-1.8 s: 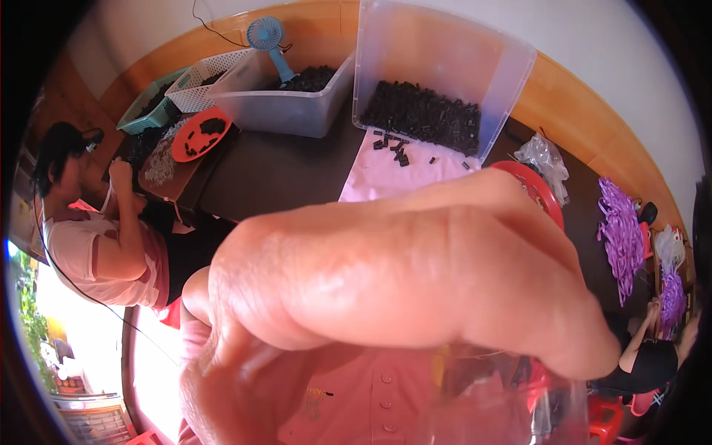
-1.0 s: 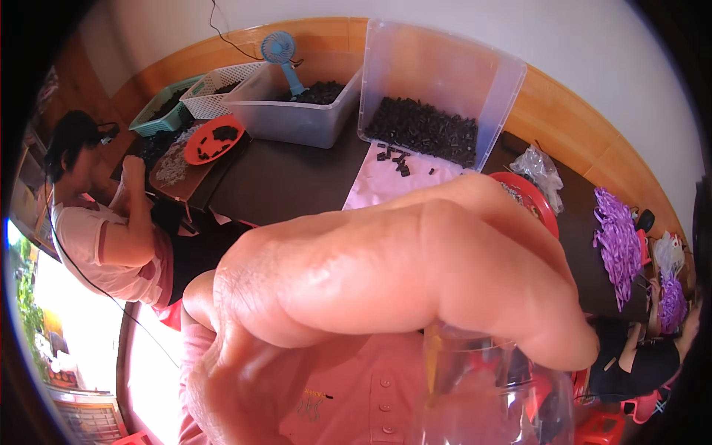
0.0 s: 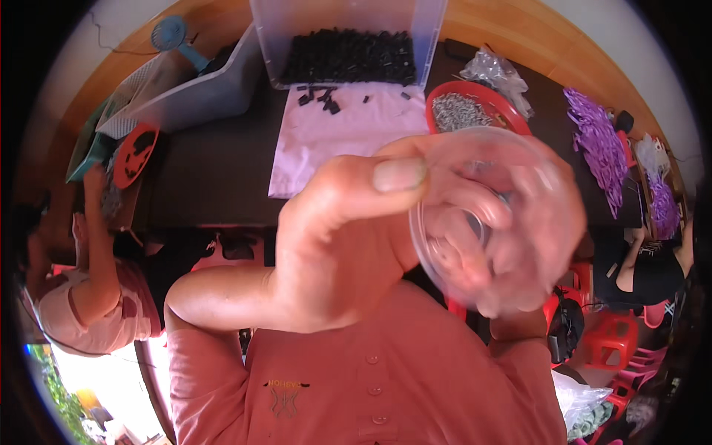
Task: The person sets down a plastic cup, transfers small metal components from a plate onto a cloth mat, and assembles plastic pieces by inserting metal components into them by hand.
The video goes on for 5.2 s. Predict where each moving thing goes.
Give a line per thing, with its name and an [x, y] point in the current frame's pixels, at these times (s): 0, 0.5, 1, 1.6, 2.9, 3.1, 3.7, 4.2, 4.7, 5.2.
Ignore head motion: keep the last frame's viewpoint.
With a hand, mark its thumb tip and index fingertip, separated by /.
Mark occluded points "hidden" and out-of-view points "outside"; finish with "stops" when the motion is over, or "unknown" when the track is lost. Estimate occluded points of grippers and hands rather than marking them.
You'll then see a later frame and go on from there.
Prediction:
clear plastic cup: [489, 220] [489, 54] hidden hidden hidden hidden hidden hidden hidden hidden
small black plastic piece: [405, 96] [405, 96] [405, 96] [405, 96] hidden hidden [355, 95] [352, 95] [338, 83] [329, 81]
left hand: [306, 163]/[487, 151] [390, 82]/[409, 95] [319, 95]/[324, 88] [294, 79]/[295, 74] [304, 80]/[306, 74] [331, 90]/[337, 84] [345, 97]/[353, 96] [344, 96]/[353, 96] [330, 85]/[340, 84] [322, 81]/[331, 79]
right hand: [479, 295]/[522, 152] [492, 67]/[494, 46] [444, 36]/[438, 22] [449, 62]/[445, 39] [411, 100]/[410, 99] [391, 91]/[386, 84] [357, 98]/[355, 90] [418, 113]/[409, 106] [400, 96]/[393, 90] [417, 106]/[409, 100]

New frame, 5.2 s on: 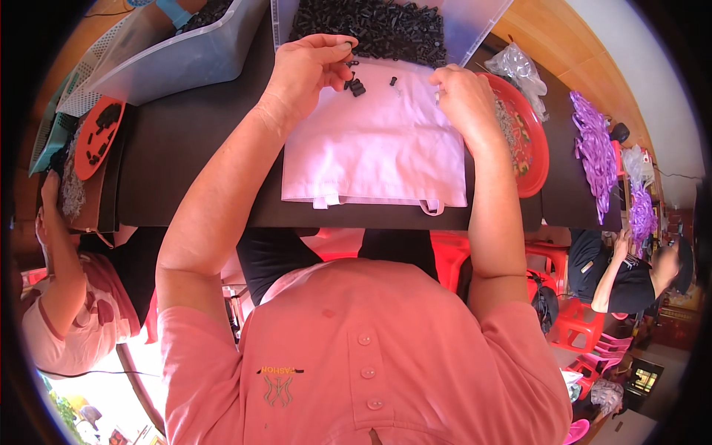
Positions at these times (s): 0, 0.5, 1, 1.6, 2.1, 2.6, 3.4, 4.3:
small black plastic piece: [352, 46] [362, 50] [361, 54] [345, 49] [354, 48] [354, 50] [360, 62] [380, 79]
left hand: [346, 45]/[355, 44] [354, 51]/[362, 50] [355, 55]/[361, 54] [341, 50]/[345, 48] [351, 50]/[353, 47] [352, 52]/[355, 49] [360, 66]/[364, 64] [378, 83]/[381, 82]
right hand: [444, 89]/[435, 81] [436, 93]/[426, 87] [399, 100]/[387, 92] [373, 106]/[357, 99] [380, 102]/[373, 99] [376, 108]/[372, 104] [379, 110]/[368, 105] [398, 83]/[394, 78]

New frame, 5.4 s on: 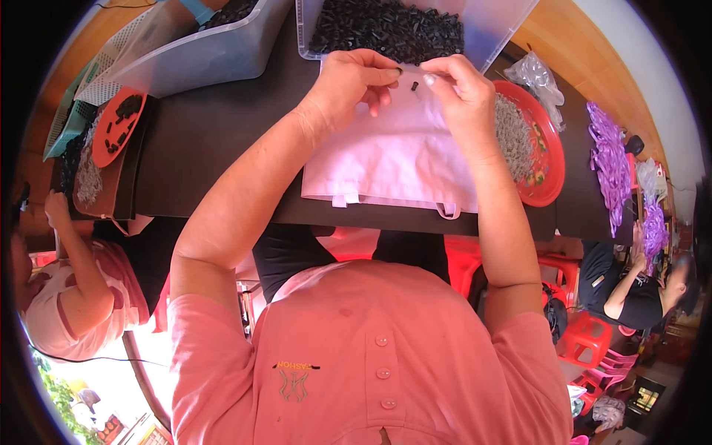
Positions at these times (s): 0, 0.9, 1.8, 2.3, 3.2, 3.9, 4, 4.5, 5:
small black plastic piece: [398, 71] [399, 75] [407, 79] [408, 82] [412, 92] [418, 88] [417, 90] [411, 91] [411, 78]
left hand: [395, 74]/[396, 74] [396, 81]/[396, 79] [403, 83]/[403, 82] [406, 87]/[406, 85] [410, 94]/[410, 94] [415, 91]/[416, 91] [415, 92]/[416, 92] [408, 93]/[411, 94] [404, 78]/[407, 80]
right hand: [430, 78]/[427, 70] [419, 82]/[421, 75] [418, 85]/[417, 76] [426, 84]/[420, 76] [422, 89]/[418, 88] [433, 85]/[428, 81] [432, 85]/[428, 82] [420, 88]/[414, 83] [424, 69]/[422, 62]

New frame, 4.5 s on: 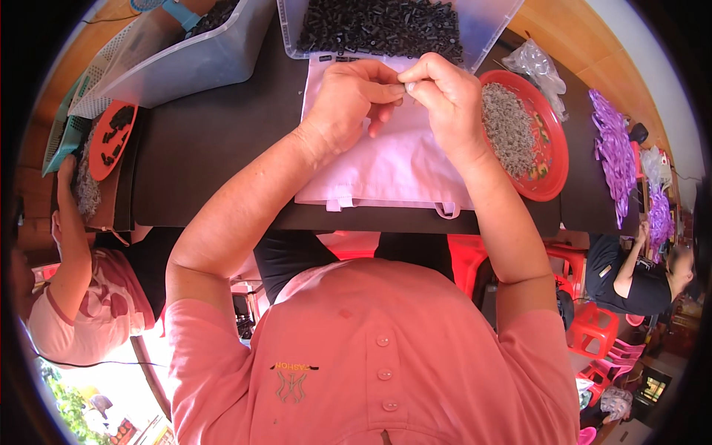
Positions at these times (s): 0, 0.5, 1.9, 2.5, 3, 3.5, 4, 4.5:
left hand: [400, 88]/[403, 89] [394, 73]/[398, 74] [399, 78]/[407, 82] [390, 62]/[394, 71] [310, 32]/[308, 24] [395, 85]/[395, 82] [395, 60]/[399, 72] [361, 94]/[356, 86]
right hand: [412, 83]/[405, 77] [415, 62]/[413, 55] [403, 88]/[411, 74] [394, 87]/[413, 58] [431, 66]/[434, 63] [437, 63]/[438, 58] [413, 68]/[404, 60] [419, 62]/[418, 58]

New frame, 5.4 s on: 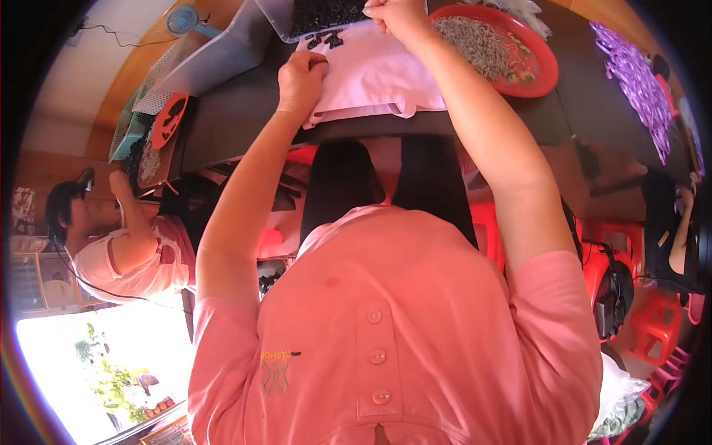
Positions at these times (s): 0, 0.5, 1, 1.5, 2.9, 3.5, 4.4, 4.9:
small black plastic piece: hidden hidden hidden hidden [333, 30] [345, 34] [298, 29] [314, 29]
left hand: [325, 66]/[322, 59] [324, 74]/[323, 68] [331, 73]/[333, 68] [332, 66]/[329, 49] [334, 35]/[335, 28] [341, 37]/[346, 33] [295, 30]/[301, 31] [312, 32]/[316, 33]
right hand: [364, 11]/[369, 11] [358, 13]/[359, 11] [363, 27]/[365, 23] [361, 28]/[362, 25] [342, 28]/[341, 27] [354, 26]/[353, 23] [363, 43]/[359, 36] [340, 28]/[341, 27]

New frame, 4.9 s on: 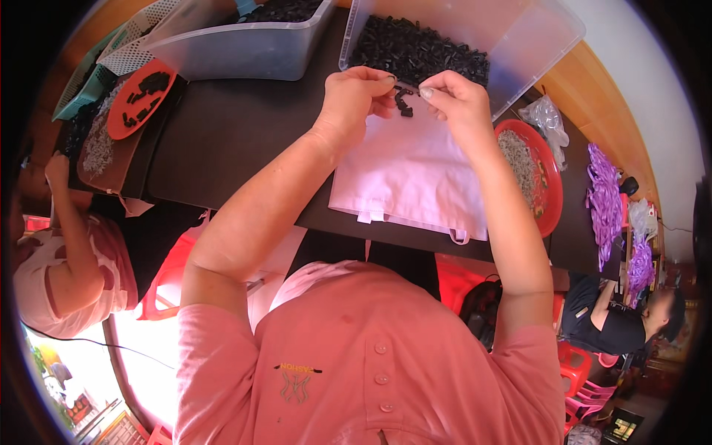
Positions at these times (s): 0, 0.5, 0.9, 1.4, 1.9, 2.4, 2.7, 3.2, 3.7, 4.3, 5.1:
small black plastic piece: [393, 78] [394, 74] [399, 80] [418, 95] [412, 102] [421, 104] [419, 111] [419, 116] [427, 112] hidden hidden
small black plastic piece: [406, 112] [412, 105] [416, 98] [423, 89] [424, 95] [425, 100] [423, 107] [423, 112] [431, 110] hidden hidden
left hand: [391, 81]/[392, 82] [383, 72]/[393, 75] [390, 78]/[397, 80] [414, 96]/[416, 98] [412, 104]/[413, 104] [416, 103]/[419, 105] [412, 106]/[416, 107] [411, 104]/[421, 113] [416, 100]/[428, 116] [330, 2]/outside [392, 116]/[397, 111]
right hand: [420, 94]/[420, 92] [378, 122]/[373, 109] [388, 117]/[390, 109] [432, 88]/[425, 80] [420, 101]/[417, 96] [418, 113]/[428, 99] [415, 114]/[426, 102] [407, 121]/[428, 111] [413, 114]/[433, 109] [481, 76]/[488, 70] [444, 99]/[445, 96]

